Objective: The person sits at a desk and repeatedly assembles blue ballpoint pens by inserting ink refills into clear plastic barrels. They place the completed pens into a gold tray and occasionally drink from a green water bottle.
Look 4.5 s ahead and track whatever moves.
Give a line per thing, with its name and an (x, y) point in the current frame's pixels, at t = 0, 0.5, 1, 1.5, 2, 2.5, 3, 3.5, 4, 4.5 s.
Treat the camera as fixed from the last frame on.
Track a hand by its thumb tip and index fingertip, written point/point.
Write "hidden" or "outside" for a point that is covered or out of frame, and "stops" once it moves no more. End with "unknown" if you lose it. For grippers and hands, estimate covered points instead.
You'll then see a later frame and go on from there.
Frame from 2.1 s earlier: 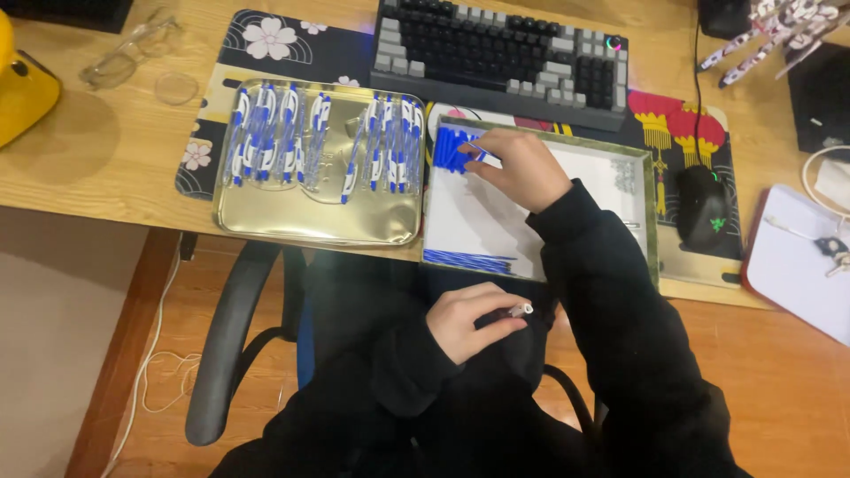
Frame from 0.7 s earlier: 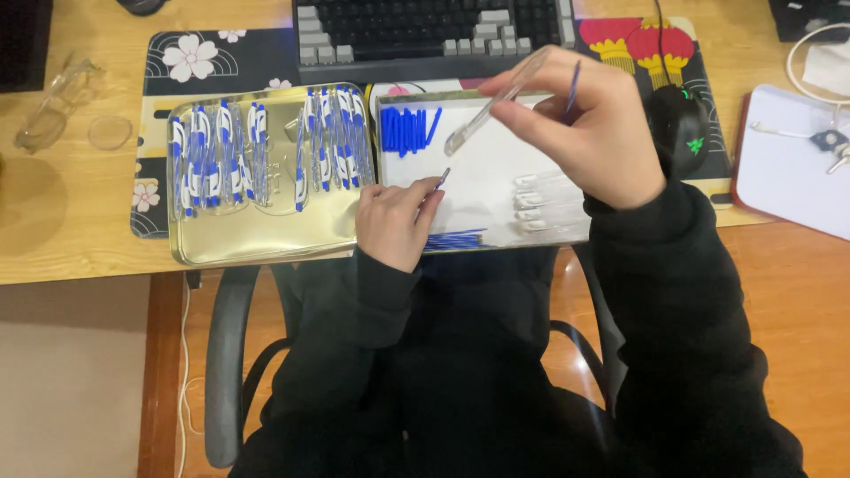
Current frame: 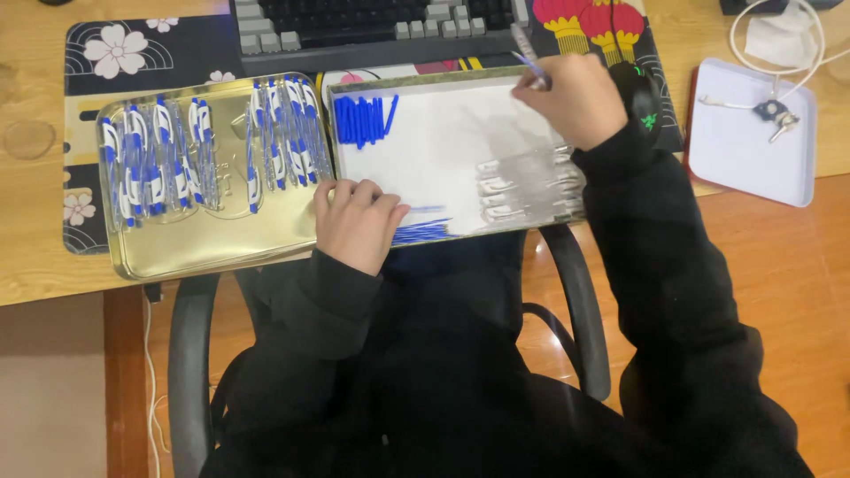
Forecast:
thin blue ink refill rod: (530, 68) (555, 71) (544, 175) (572, 150) (555, 220) (554, 232) (519, 274) (505, 310) (518, 275) (540, 257)
clear pen barrel with white clip: (527, 50) (553, 54) (524, 167) (519, 160) stops
clear pen barrel with white clip: (252, 163) (252, 163) (252, 163) (252, 163) (242, 170) (226, 195) (348, 267) (412, 264) (442, 296) (450, 284)
left hand: (405, 204)/(392, 205) (424, 258)/(402, 225) (406, 266)/(396, 215) (322, 227)/(308, 197) (257, 209)/(238, 191) (216, 222)/(202, 211) (304, 262)/(310, 243) (399, 265)/(398, 244) (444, 293)/(444, 275) (445, 293)/(452, 278)
right hand: (516, 90)/(523, 92) (550, 77)/(593, 99) (540, 196)/(534, 174) (552, 171)/(557, 163) (526, 233)/(507, 221) (546, 218)/(511, 224) (503, 271)/(473, 268) (472, 301)/(449, 275) (513, 272)/(477, 293) (485, 266)/(478, 262)

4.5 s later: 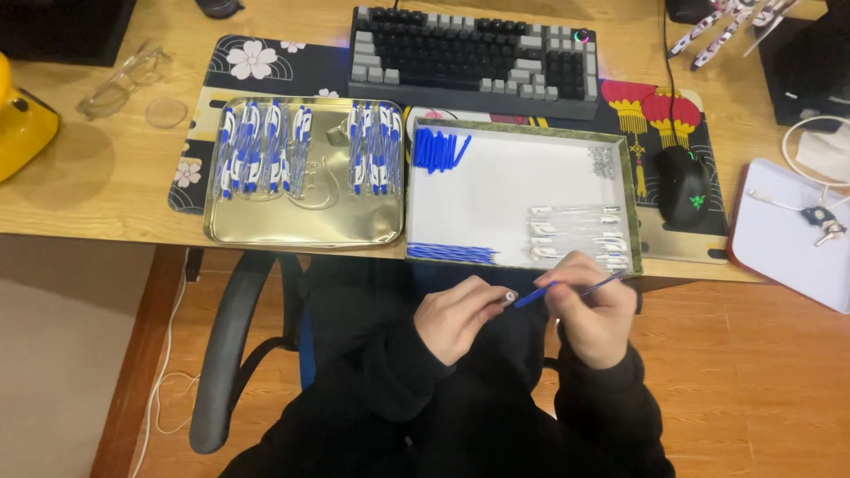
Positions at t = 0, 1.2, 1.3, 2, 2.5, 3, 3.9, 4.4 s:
thin blue ink refill rod: (598, 285) (513, 236) (564, 244) (654, 133) (595, 154) (619, 142) (586, 210) (578, 219)
clear pen barrel with white clip: (506, 299) (481, 251) (493, 238) (602, 138) (582, 137) (617, 136) (586, 216) (575, 226)
blue ink refill: hidden hidden hidden (471, 219) (484, 232) (478, 252) hidden hidden
left hand: (500, 305)/(508, 293) (471, 251)/(469, 222) (473, 232)/(466, 210) (469, 228)/(471, 215) (470, 238)/(472, 231) (476, 265)/(459, 253) (449, 252)/(456, 231) (451, 251)/(458, 228)
right hand: (547, 283)/(538, 281) (501, 245)/(488, 240) (530, 263)/(515, 234) (604, 131)/(586, 129) (558, 171)/(560, 167) (610, 161)/(636, 173) (596, 217)/(594, 211) (586, 235)/(585, 227)

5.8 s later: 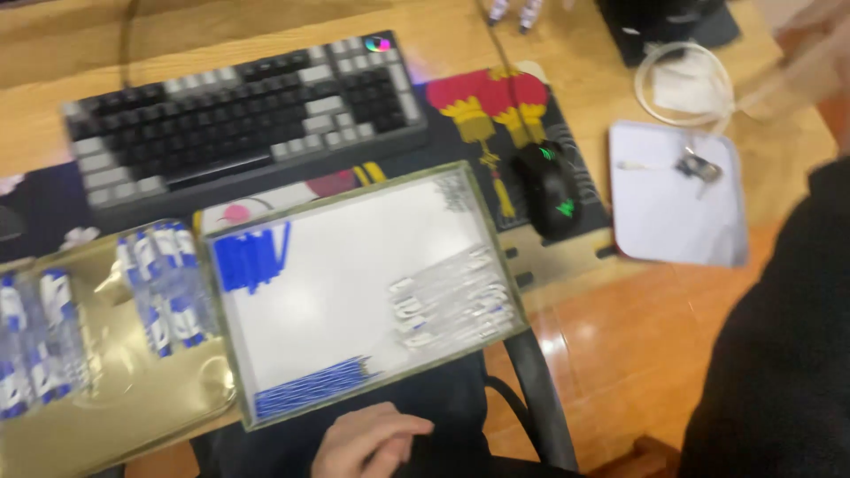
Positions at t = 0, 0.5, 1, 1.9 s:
water bottle with green lid: (800, 73) (701, 198) (503, 447) outside
left hand: (403, 435)/(428, 428) outside/(406, 477) outside outside

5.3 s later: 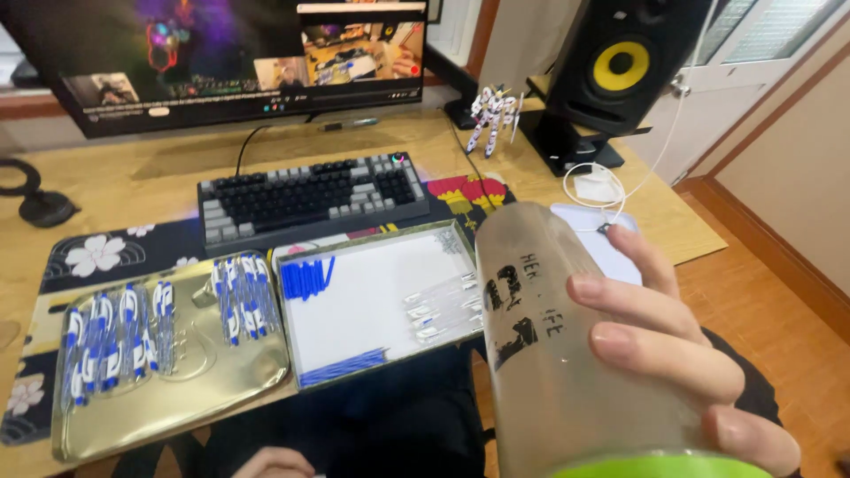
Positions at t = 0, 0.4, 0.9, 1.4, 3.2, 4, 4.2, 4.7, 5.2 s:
thin blue ink refill rod: hidden outside (259, 476) (313, 446) (395, 382) (429, 367) (434, 360) (429, 367) (419, 381)
water bottle with green lid: (584, 358) (478, 424) (386, 410) (433, 365) hidden (626, 228) stops
clear pen barrel with white clip: hidden hidden (223, 296) (223, 296) (223, 296) (223, 296) (229, 297) (213, 311) (199, 307)
right hand: (670, 442)/(711, 414) (476, 436)/(449, 377) (425, 459)/(391, 381) (457, 355)/(428, 323) (492, 341)/(476, 333) (430, 362)/(414, 362) (417, 366)/(401, 363) (408, 368)/(391, 363) (398, 385)/(382, 382)

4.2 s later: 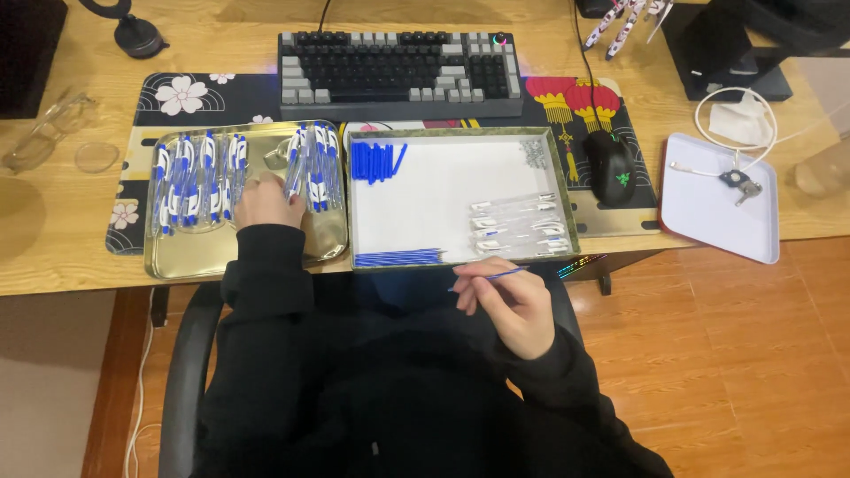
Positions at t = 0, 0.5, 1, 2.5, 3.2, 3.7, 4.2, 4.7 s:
thin blue ink refill rod: (494, 276) (488, 282) (474, 294) (471, 306) (489, 262) (449, 208) (415, 162) (347, 144)
clear pen barrel with white clip: (294, 162) (276, 172) (262, 164) (389, 275) (409, 290) (424, 302) (432, 307) (420, 301)
blue pen plunger: hidden hidden hidden (372, 249) (410, 283) (449, 289) (406, 179) (360, 158)
left hand: (293, 199)/(281, 193) (285, 195)/(272, 190) (276, 204)/(267, 196) (405, 269)/(401, 251) (431, 289)/(423, 272) (444, 300)/(432, 290) (452, 310)/(454, 291) (444, 307)/(448, 290)
right hand: (474, 278)/(457, 270) (465, 278)/(447, 268) (450, 292)/(434, 284) (427, 287)/(415, 278) (459, 261)/(432, 279) (443, 289)/(436, 280) (408, 186)/(398, 173) (358, 169)/(347, 152)

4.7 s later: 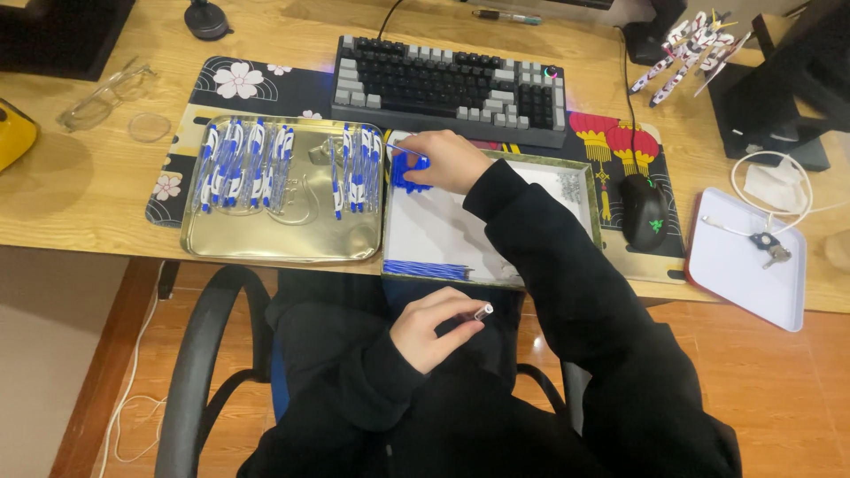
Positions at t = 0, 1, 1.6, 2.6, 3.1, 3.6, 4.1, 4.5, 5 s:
thin blue ink refill rod: (401, 150) (550, 203) (578, 159) (592, 145) (572, 160) (582, 178) (563, 219) (572, 214) (567, 213)
clear pen barrel with white clip: (482, 312) (493, 222) (533, 185) (598, 151) (573, 159) (570, 167) (548, 235) stops
blue ink refill: hidden (456, 232) (444, 228) (448, 266) hidden hidden hidden hidden hidden
left hand: (480, 322)/(487, 306) (457, 238)/(452, 227) (444, 239)/(444, 229) (447, 287)/(435, 264) (448, 288)/(435, 266) (445, 288)/(434, 267) (447, 287)/(439, 263) (369, 211)/(364, 204) (347, 205)/(335, 190)
right hand: (408, 175)/(399, 157) (514, 230)/(504, 211) (527, 179)/(525, 171) (594, 168)/(600, 169) (581, 174)/(581, 168) (578, 188)/(576, 185) (563, 243)/(560, 231) (571, 240)/(568, 228) (567, 222)/(568, 219)

